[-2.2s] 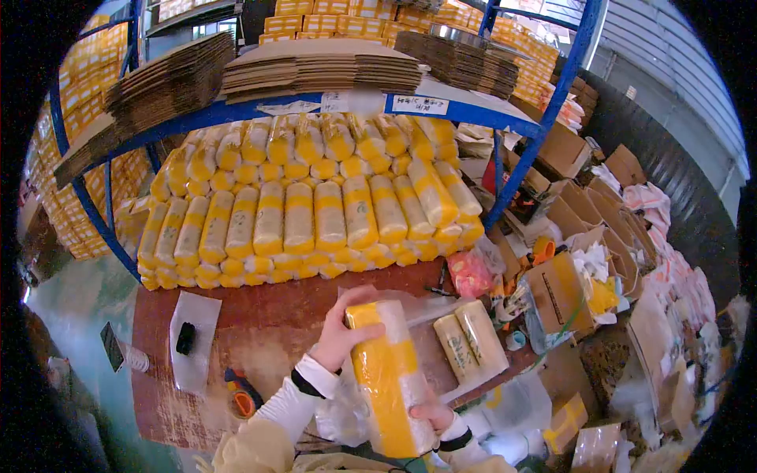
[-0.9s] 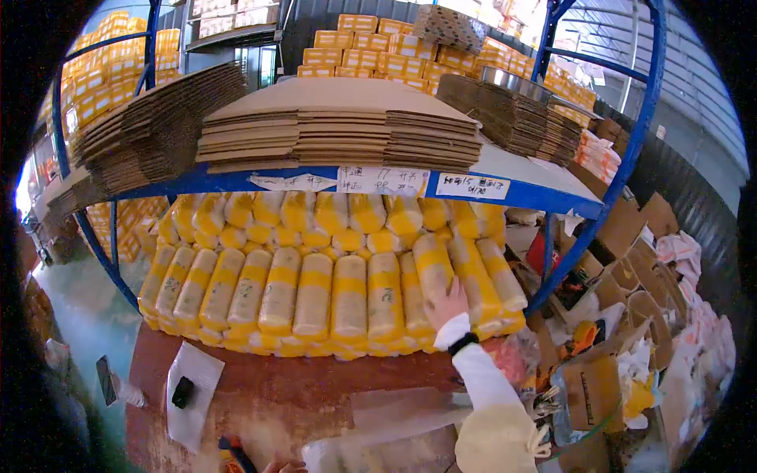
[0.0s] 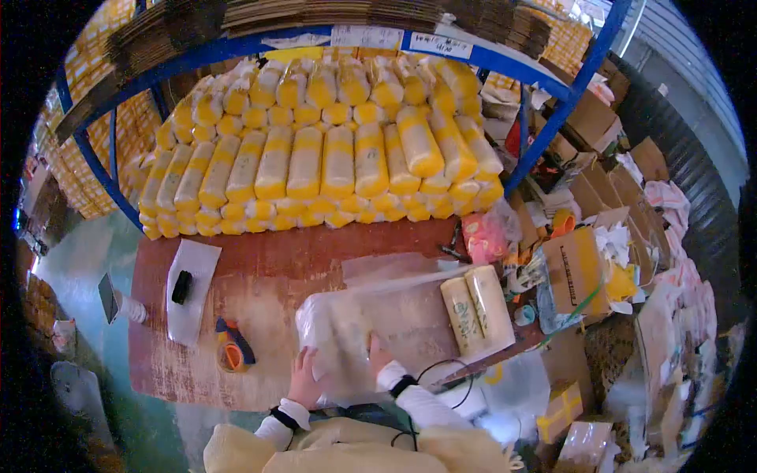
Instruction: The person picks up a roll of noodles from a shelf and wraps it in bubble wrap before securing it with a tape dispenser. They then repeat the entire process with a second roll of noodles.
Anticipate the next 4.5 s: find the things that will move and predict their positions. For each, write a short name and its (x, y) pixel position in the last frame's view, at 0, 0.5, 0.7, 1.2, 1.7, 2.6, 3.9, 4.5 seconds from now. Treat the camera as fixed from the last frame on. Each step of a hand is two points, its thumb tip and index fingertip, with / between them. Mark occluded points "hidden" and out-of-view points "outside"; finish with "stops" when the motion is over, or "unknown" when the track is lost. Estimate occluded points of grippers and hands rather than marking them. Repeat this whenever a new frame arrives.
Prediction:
cream noodle roll with green print: (352, 337) (396, 351) (341, 368) (178, 361) (210, 352) stops
blue and orange tape dispenser: (233, 345) (233, 345) (233, 345) (233, 345) (237, 305) (252, 320) stops
clear bubble wrap sheet: (190, 291) (190, 291) (190, 291) (190, 291) (190, 291) (191, 279) (235, 290) (218, 312)
left hand: (327, 376)/(315, 350) (334, 392)/(323, 365) (315, 387)/(334, 380) (170, 360)/(180, 353) (213, 356)/(198, 348) (180, 292)/(171, 290) (178, 290)/(170, 282) (188, 283)/(178, 281)
right hand: (359, 361)/(364, 354) (410, 357)/(395, 358) (356, 390)/(362, 360) (229, 353)/(242, 348) (221, 308)/(227, 296) (198, 283)/(210, 285) (251, 304)/(262, 302) (244, 317)/(242, 317)

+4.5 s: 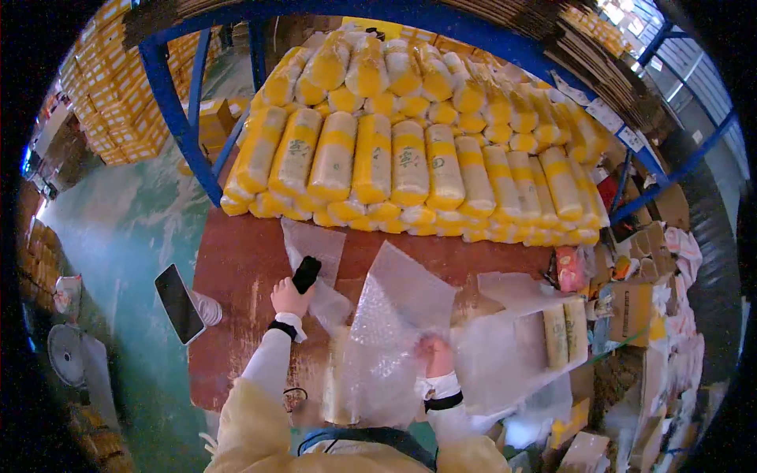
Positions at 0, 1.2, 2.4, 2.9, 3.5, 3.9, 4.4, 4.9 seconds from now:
cream noodle roll with green print: (343, 378) (341, 368) (343, 370) (377, 391) (342, 378) (332, 391) (341, 376) (349, 357)
clear bubble wrap sheet: (394, 337) (284, 356) (246, 362) (265, 338) (298, 330) (330, 348) (376, 377) (340, 360)
left hand: (312, 287)/(292, 282) (344, 423)/(334, 406) (246, 369)/(246, 371) (301, 349)/(293, 347) (316, 389)/(282, 370) (335, 426)/(314, 384) (332, 422)/(300, 374) (354, 414)/(332, 378)
right hand: (428, 343)/(422, 341) (328, 384)/(338, 387) (336, 363)/(360, 343) (374, 401)/(369, 371) (326, 418)/(350, 369) (353, 409)/(342, 387) (359, 397)/(353, 381) (349, 393)/(349, 383)

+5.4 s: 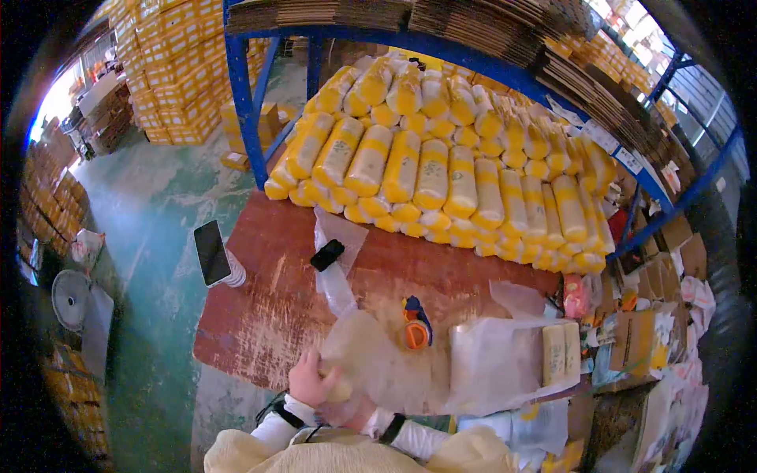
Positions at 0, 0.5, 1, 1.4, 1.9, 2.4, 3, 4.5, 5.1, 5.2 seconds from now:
cream noodle roll with green print: (347, 352) (329, 356) (326, 361) (325, 362) (343, 364) (343, 367) (341, 360) (355, 353) (349, 348) (350, 346)
blue and orange tape dispenser: (416, 324) (416, 324) (416, 324) (416, 324) (416, 324) (416, 324) (416, 324) (415, 320) (368, 353) (370, 357)
clear bubble wrap sheet: (373, 361) (329, 358) (322, 364) (324, 362) (341, 364) (342, 363) (338, 360) (353, 352) (347, 348) (348, 346)
left hand: (338, 368)/(321, 357) (294, 370)/(288, 360) (254, 359)/(260, 368) (266, 350)/(255, 346) (317, 372)/(317, 334) (314, 360)/(313, 353) (297, 346)/(294, 342) (330, 374)/(348, 351) (341, 369)/(344, 342) (342, 369)/(343, 336)
right hand: (332, 402)/(324, 399) (366, 347)/(359, 324) (373, 333)/(373, 334) (378, 360)/(378, 356) (386, 359)/(385, 357) (373, 354)/(373, 354) (378, 344)/(376, 338) (423, 327)/(435, 321) (371, 383)/(375, 352) (373, 389)/(378, 357)

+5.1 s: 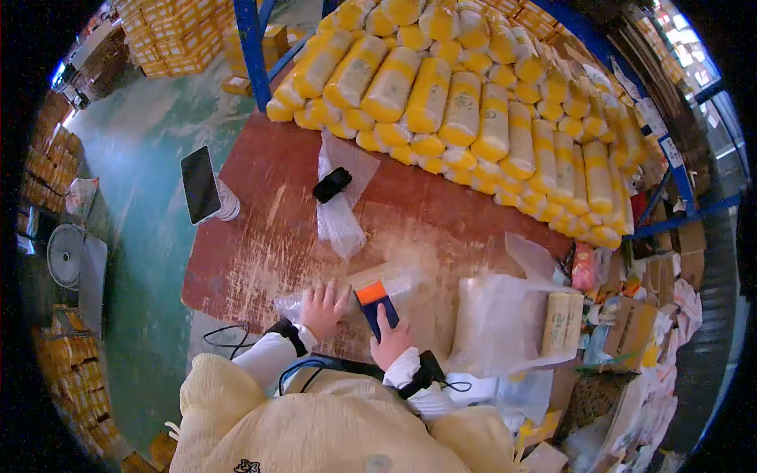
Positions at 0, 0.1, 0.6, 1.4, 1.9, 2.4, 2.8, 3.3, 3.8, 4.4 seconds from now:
cream noodle roll with green print: (352, 296) (354, 293) (362, 281) (367, 297) (365, 289) (368, 289) (363, 283) (364, 270) (367, 274) (371, 266)
blue and orange tape dispenser: (376, 307) (378, 312) (381, 321) (392, 328) (398, 321) (404, 326) (404, 300) (408, 283) (418, 285) (435, 323)
clear bubble wrap sheet: (350, 296) (351, 293) (362, 281) (367, 297) (365, 289) (368, 289) (363, 283) (364, 270) (367, 274) (371, 266)
left hand: (341, 318)/(348, 288) (342, 318)/(347, 282) (339, 309)/(359, 266) (351, 330)/(353, 289) (343, 317)/(348, 280) (352, 311)/(352, 276) (354, 319)/(348, 276) (345, 297)/(350, 261) (363, 312)/(359, 265) (363, 296)/(380, 262)
right hand: (375, 339)/(383, 305) (376, 345)/(385, 311) (377, 353)/(387, 321) (380, 360)/(390, 329) (385, 346)/(396, 317) (387, 352)/(400, 322) (384, 332)/(396, 300) (382, 318)/(394, 285) (391, 322)/(401, 288) (419, 341)/(422, 320)

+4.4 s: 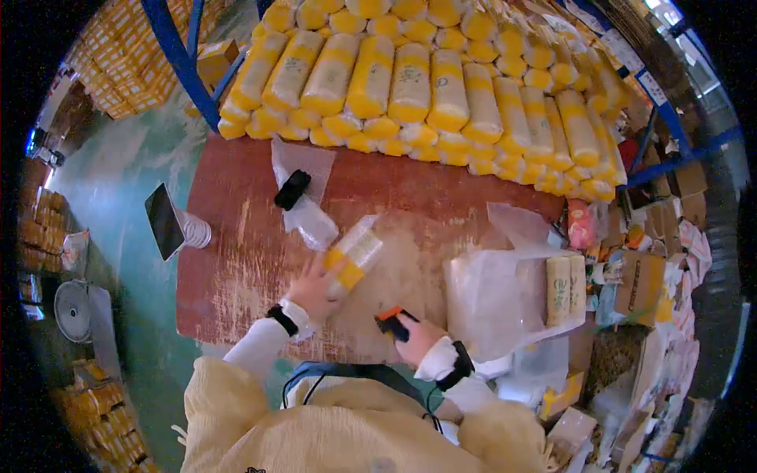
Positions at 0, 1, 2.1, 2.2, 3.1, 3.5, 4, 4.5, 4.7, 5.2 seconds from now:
cream noodle roll with green print: (338, 267) (353, 279) (362, 321) (362, 317) (367, 313) (363, 327) (377, 327) (367, 330) (375, 334) (377, 315)
blue and orange tape dispenser: (397, 324) (437, 326) (437, 326) (437, 326) (437, 326) (437, 326) (421, 301) (382, 355) (390, 361) (390, 365)
clear bubble wrap sheet: (338, 267) (353, 284) (365, 324) (365, 320) (367, 316) (363, 327) (377, 327) (367, 330) (375, 334) (377, 315)
left hand: (337, 300)/(346, 262) (346, 283)/(325, 248) (370, 354)/(365, 288) (367, 354)/(361, 289) (355, 313)/(353, 296) (375, 352)/(375, 321) (387, 345)/(386, 327) (383, 351)/(374, 339) (371, 364)/(366, 360) (388, 315)/(385, 295)
right hand: (400, 338)/(401, 315) (372, 349)/(373, 326) (392, 346)/(385, 317) (381, 337)/(393, 320) (369, 314)/(374, 275) (366, 326)/(368, 315) (419, 310)/(434, 302) (403, 379)/(425, 337) (397, 384)/(425, 348) (392, 384)/(411, 351)

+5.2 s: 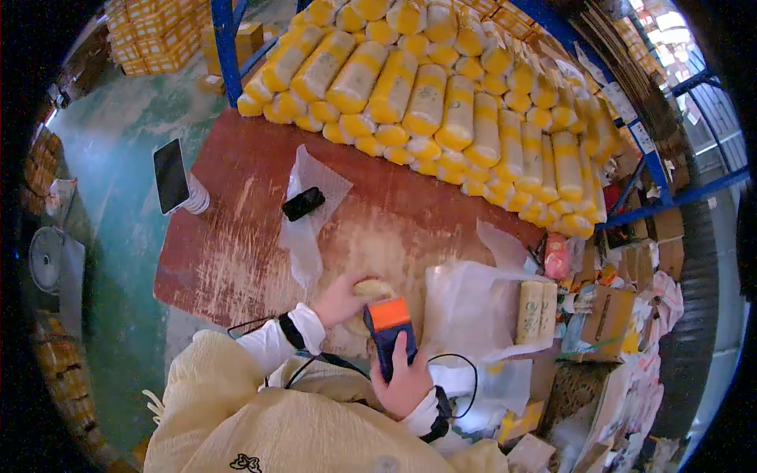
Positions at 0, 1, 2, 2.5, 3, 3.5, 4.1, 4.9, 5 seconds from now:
cream noodle roll with green print: (370, 298) (364, 254) (299, 272) (303, 278) (307, 311) (229, 308) (229, 305) (252, 303) (252, 304)
blue and orange tape dispenser: (392, 332) (394, 290) (379, 286) (405, 302) (398, 315) (281, 314) (238, 300) (339, 326) (337, 327)
clear bubble wrap sheet: (370, 298) (364, 254) (299, 272) (303, 278) (307, 311) (229, 308) (229, 305) (252, 303) (252, 304)
left hand: (381, 299)/(379, 281) (389, 261)/(387, 230) (320, 271)/(318, 260) (347, 310)/(367, 285) (311, 340)/(304, 279) (226, 328)/(220, 284) (222, 296)/(224, 281) (302, 326)/(298, 297) (306, 336)/(309, 301)
right hand: (378, 364)/(403, 331) (360, 340)/(374, 306) (387, 322)/(366, 301) (409, 325)/(390, 307) (395, 343)/(372, 321) (317, 336)/(299, 311) (282, 325)/(255, 306) (365, 349)/(346, 323) (362, 348)/(342, 323)

